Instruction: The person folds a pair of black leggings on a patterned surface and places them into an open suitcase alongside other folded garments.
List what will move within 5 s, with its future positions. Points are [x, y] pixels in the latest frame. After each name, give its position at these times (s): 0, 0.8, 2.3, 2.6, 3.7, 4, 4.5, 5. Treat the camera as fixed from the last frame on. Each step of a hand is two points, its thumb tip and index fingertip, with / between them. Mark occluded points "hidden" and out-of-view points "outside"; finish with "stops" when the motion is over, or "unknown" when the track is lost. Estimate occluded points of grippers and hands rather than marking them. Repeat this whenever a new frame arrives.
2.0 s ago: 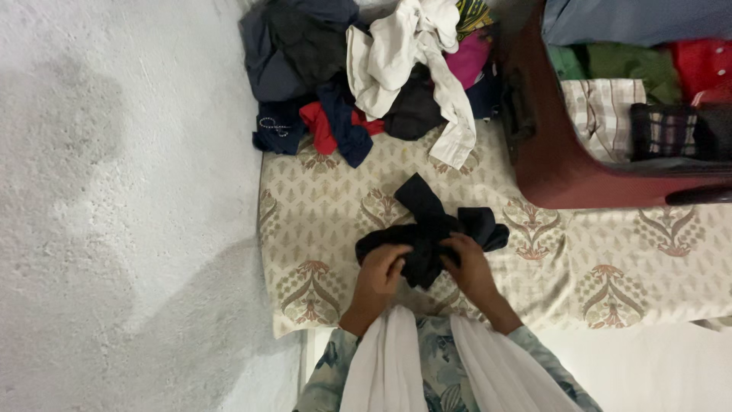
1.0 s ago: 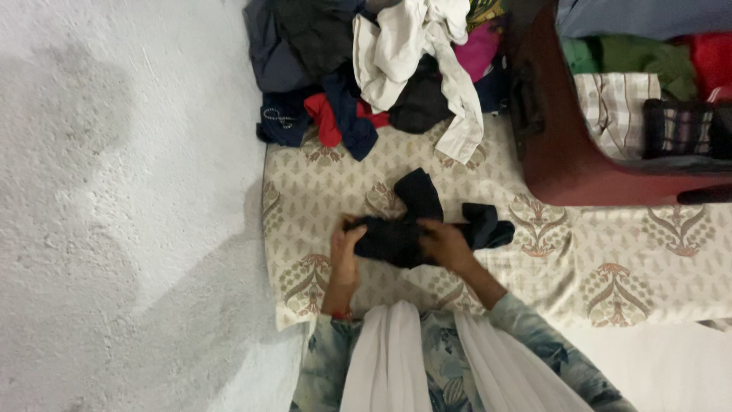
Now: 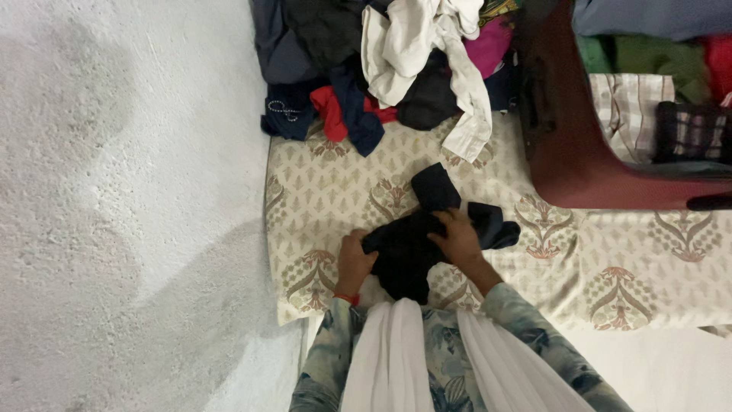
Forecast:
black leggings: [419, 238] [432, 234] [403, 232] [404, 248] [425, 253] [507, 275] [522, 234] [412, 228]
left hand: [376, 253]/[364, 232] [360, 226]/[352, 211] [340, 251]/[313, 249] [360, 286]/[329, 280] [398, 257]/[396, 250] [479, 276]/[482, 269] [443, 273]/[446, 264] [347, 301]/[343, 298]
right hand: [430, 235]/[435, 209] [524, 243]/[526, 239] [395, 254]/[388, 246] [396, 229]/[409, 201] [429, 245]/[437, 231] [521, 256]/[529, 241] [552, 200]/[555, 182] [364, 169]/[345, 157]

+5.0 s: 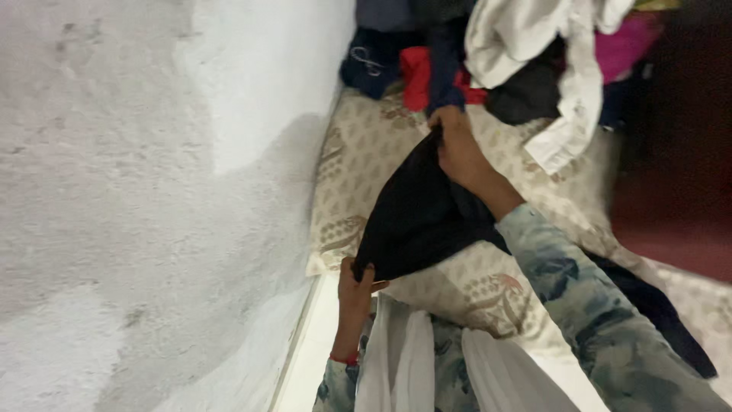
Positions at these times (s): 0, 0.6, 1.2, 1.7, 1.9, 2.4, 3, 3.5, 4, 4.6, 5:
black leggings: [457, 217] [428, 215] [415, 208] [423, 215] [423, 215] [433, 214] [425, 209] [453, 219] [430, 215] stops
left hand: [370, 264]/[366, 259] [328, 254]/[325, 254] [323, 230]/[305, 230] [359, 244]/[329, 230] [391, 247]/[369, 225] [516, 283]/[519, 260] [586, 318]/[597, 301] [600, 304]/[602, 276] [585, 330]/[600, 307] [581, 336]/[587, 321] [568, 328]/[569, 320]
right hand: [447, 140]/[434, 120] [373, 132]/[376, 118] [367, 126]/[367, 110] [454, 148]/[455, 139] [516, 207]/[516, 200] [627, 348]/[630, 341] [626, 350]/[649, 359] [727, 355]/outside [620, 354]/[666, 352] [672, 374]/[688, 374] [684, 345]/[693, 343]

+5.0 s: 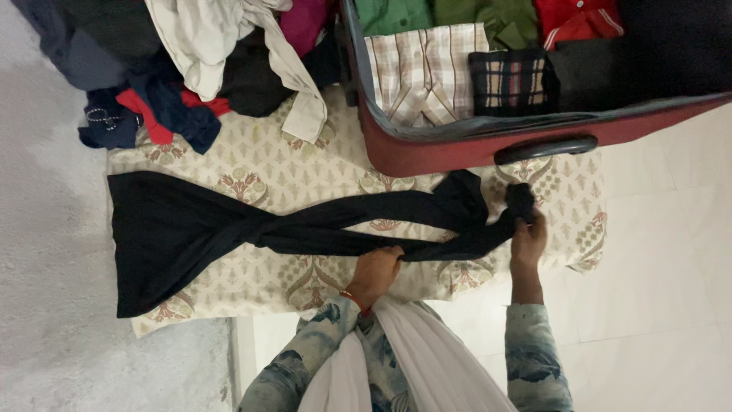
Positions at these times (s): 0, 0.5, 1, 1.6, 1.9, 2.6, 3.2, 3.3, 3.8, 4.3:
black leggings: [261, 228] [261, 225] [260, 232] [266, 226] [269, 226] [272, 246] [274, 240] [280, 239] [282, 238] [277, 220]
left hand: [399, 260]/[400, 252] [394, 261]/[395, 231] [383, 258]/[380, 244] [378, 277]/[381, 263] [340, 243]/[330, 208] [337, 300]/[325, 293] [253, 222]/[256, 216] [255, 216]/[257, 209] [260, 202]/[258, 202] [214, 179]/[220, 171]
right hand: [516, 214]/[528, 207] [465, 208]/[482, 191] [525, 234]/[515, 250] [522, 202]/[549, 191] [498, 207]/[518, 195] [475, 250]/[467, 244] [335, 218]/[334, 213] [319, 218]/[318, 212] [300, 221]/[306, 212] [317, 163]/[323, 160]

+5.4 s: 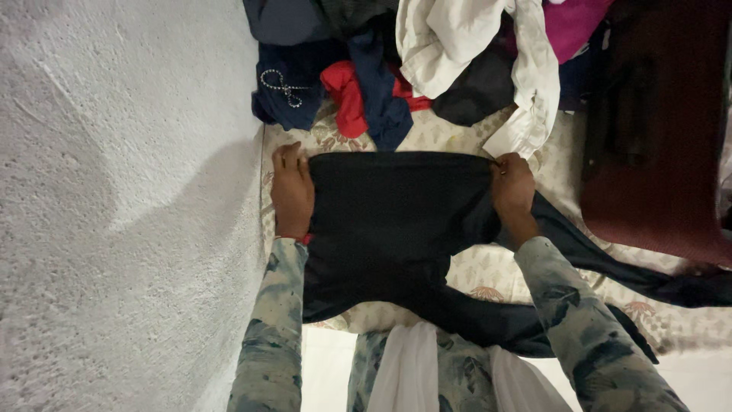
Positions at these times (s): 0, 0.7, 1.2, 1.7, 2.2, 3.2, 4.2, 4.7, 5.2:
black leggings: [435, 235] [436, 236] [440, 247] [442, 254] [443, 259] [481, 246] [471, 224] [471, 220] [480, 229]
left hand: [305, 158]/[303, 147] [298, 176]/[282, 152] [366, 305]/[368, 297] [354, 314]/[352, 301] [336, 343]/[339, 337] [581, 346]/[589, 333] [643, 341]/[645, 324] [655, 280]/[662, 269] [658, 277]/[669, 265]
right hand: [493, 166]/[501, 160] [494, 173]/[504, 159] [462, 291]/[462, 283] [452, 337]/[447, 324] [453, 369]/[448, 356] [674, 334]/[668, 325] outside outside outside

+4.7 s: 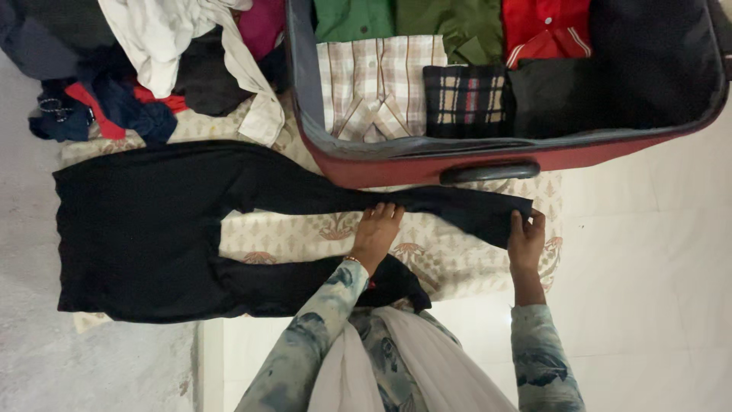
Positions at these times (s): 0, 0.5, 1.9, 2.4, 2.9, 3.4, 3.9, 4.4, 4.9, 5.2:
black leggings: [223, 206] [221, 211] [210, 230] [208, 230] [215, 235] [218, 229] [216, 232] stops
left hand: [394, 222]/[397, 211] [389, 218]/[393, 205] [380, 271]/[373, 252] [388, 310]/[387, 282] [388, 315]/[383, 307] [382, 309]/[391, 292] [371, 296]/[377, 271] [344, 264]/[341, 253] [334, 251]/[333, 241] [333, 253]/[330, 240]
right hand: [517, 214]/[523, 211] [529, 210]/[530, 209] [492, 253]/[498, 247] [407, 308]/[410, 288] [434, 328]/[437, 316] [486, 297]/[490, 284] [500, 255]/[525, 248] [519, 258]/[528, 247] [524, 261]/[516, 254] [524, 264]/[521, 251]

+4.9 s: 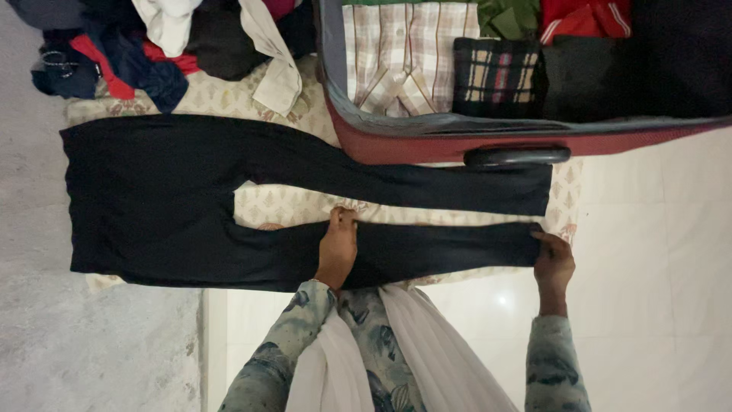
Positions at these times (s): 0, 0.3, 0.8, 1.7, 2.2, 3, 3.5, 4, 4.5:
black leggings: [229, 195] [232, 194] [231, 195] [239, 201] [239, 210] [257, 197] [263, 195] [238, 205] [238, 205]
left hand: [355, 222]/[354, 213] [354, 224]/[351, 211] [356, 221]/[352, 217] [354, 253]/[355, 236] [288, 274]/[277, 266] [237, 272]/[237, 274] [232, 281]/[236, 280] [183, 267]/[159, 260] [160, 268]/[138, 263]
right hand: [545, 241]/[538, 234] [546, 244]/[544, 231] [532, 220]/[544, 223] [540, 220]/[564, 220] [373, 271]/[372, 258] [353, 288]/[352, 274] [330, 278]/[335, 272] [267, 284]/[250, 251] [260, 266]/[245, 238]

